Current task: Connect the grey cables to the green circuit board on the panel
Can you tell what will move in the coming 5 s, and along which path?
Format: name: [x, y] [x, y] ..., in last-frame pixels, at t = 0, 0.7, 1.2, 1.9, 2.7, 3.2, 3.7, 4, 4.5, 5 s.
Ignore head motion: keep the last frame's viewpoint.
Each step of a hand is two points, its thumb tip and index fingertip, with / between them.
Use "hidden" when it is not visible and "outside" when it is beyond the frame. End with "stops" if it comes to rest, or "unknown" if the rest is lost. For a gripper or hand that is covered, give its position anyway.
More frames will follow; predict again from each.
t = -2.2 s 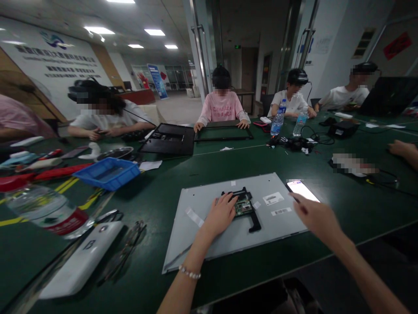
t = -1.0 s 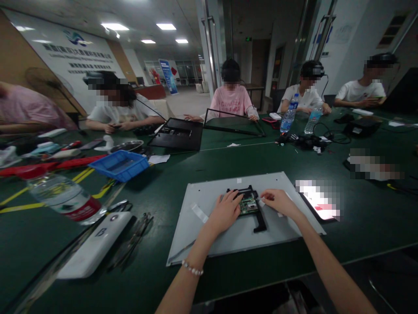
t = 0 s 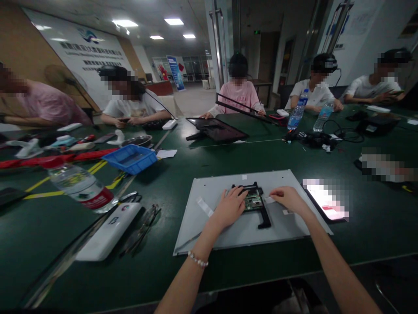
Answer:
small square of white tape: [244, 177] [244, 177] [244, 177] [244, 177] [247, 177] [250, 182] [250, 184] stops
left hand: [243, 202]/[249, 192] [257, 209]/[264, 201] [264, 212]/[266, 202] [264, 211]/[266, 201] [246, 181]/[248, 178] [246, 181]/[246, 184] [251, 185]/[251, 188] [250, 187]/[251, 190] [243, 186]/[243, 184] [205, 204]/[204, 194]
right hand: [272, 197]/[269, 197] [269, 197]/[266, 198] [266, 197]/[264, 198] [267, 199]/[264, 198] [271, 191]/[267, 191] [271, 192]/[268, 193] [271, 192]/[268, 193] [271, 193]/[268, 194] [272, 192]/[268, 192] [253, 211]/[245, 199]

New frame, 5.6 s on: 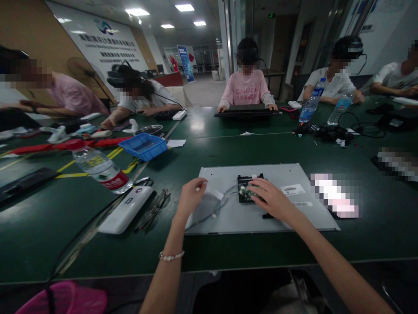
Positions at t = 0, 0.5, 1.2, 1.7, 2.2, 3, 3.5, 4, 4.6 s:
long white tape strip: [214, 192] [218, 202] [225, 207] [222, 201] stops
left hand: [206, 185]/[208, 183] [214, 192]/[215, 193] [219, 196]/[222, 197] [218, 195]/[221, 195] [216, 197]/[222, 195] [223, 202]/[224, 198] stops
right hand: [255, 199]/[245, 189] [231, 216]/[224, 204] [232, 205]/[225, 195] [228, 219]/[224, 213] [226, 219]/[219, 205] [229, 217]/[226, 215] [230, 216]/[230, 217] stops

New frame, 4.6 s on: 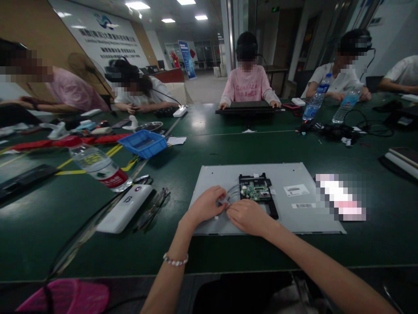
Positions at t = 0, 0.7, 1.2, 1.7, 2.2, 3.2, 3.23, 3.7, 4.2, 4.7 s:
long white tape strip: [225, 202] [225, 203] [225, 204] [226, 204] [226, 202] [216, 196] stops
left hand: [225, 204]/[226, 201] [225, 202]/[226, 200] [225, 200]/[223, 200] [225, 201]/[223, 200] [225, 197]/[222, 198] [210, 189]/[216, 182] stops
right hand: [231, 217]/[232, 218] [231, 217]/[232, 218] [232, 217]/[234, 219] [232, 217]/[234, 219] [232, 216]/[234, 218] [267, 181]/[264, 179] [269, 181]/[268, 179] [270, 198]/[272, 196] [270, 195]/[271, 190] [270, 194]/[270, 192]

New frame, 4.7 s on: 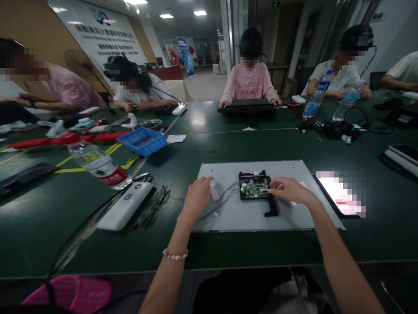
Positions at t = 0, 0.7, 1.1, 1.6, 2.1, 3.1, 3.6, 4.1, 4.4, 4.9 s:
short white tape strip: [271, 190] [274, 190] [286, 187] [292, 188] [298, 190] stops
small square of white tape: [255, 173] [255, 173] [255, 173] [255, 173] [255, 173] [258, 170] [259, 169] [266, 166] [270, 165] hidden
left hand: [209, 186]/[215, 179] [212, 188]/[215, 176] [215, 187]/[216, 175] [240, 194]/[242, 176] [252, 187]/[249, 172] [251, 188]/[250, 175] stops
right hand: [270, 191]/[270, 189] [273, 190]/[272, 190] [286, 184]/[284, 184] [278, 176]/[274, 173] [263, 179]/[258, 169] [254, 174]/[249, 174] [260, 170]/[256, 169] [275, 161]/[272, 153] [273, 164]/[269, 163] unknown

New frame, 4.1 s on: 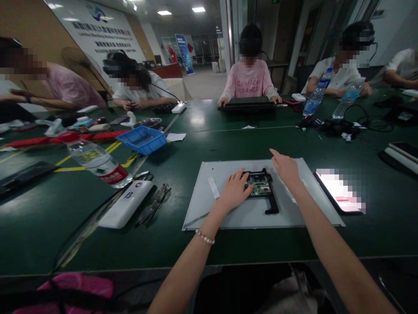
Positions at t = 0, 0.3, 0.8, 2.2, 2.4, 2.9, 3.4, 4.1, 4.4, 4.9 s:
small square of white tape: [266, 164] [270, 162] hidden [269, 164] [269, 164] [268, 164] [268, 166] [261, 168] [258, 168] [256, 170]
right hand: [275, 159]/[272, 151] [273, 162]/[269, 161] unknown

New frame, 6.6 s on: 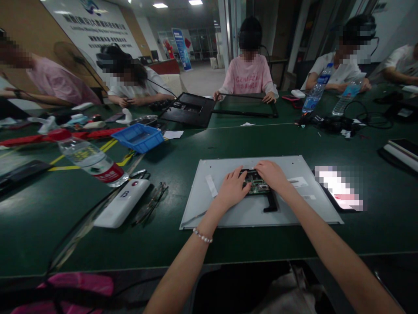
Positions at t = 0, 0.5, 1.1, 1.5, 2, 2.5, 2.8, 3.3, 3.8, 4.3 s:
short white tape strip: [298, 185] [298, 185] [298, 185] hidden hidden hidden [284, 182] [287, 183] [283, 185] [270, 183]
left hand: [251, 183]/[248, 172] [250, 183]/[248, 172] [250, 183]/[250, 171] [254, 186]/[258, 176] [260, 196]/[266, 185] stops
right hand: [259, 170]/[255, 170] [260, 170]/[255, 169] [258, 170]/[254, 169] [269, 169]/[264, 163] [283, 184]/[279, 180] [285, 187]/[281, 181] [286, 186]/[281, 181] [290, 189]/[287, 185] [286, 184]/[283, 182] [274, 184]/[271, 181]

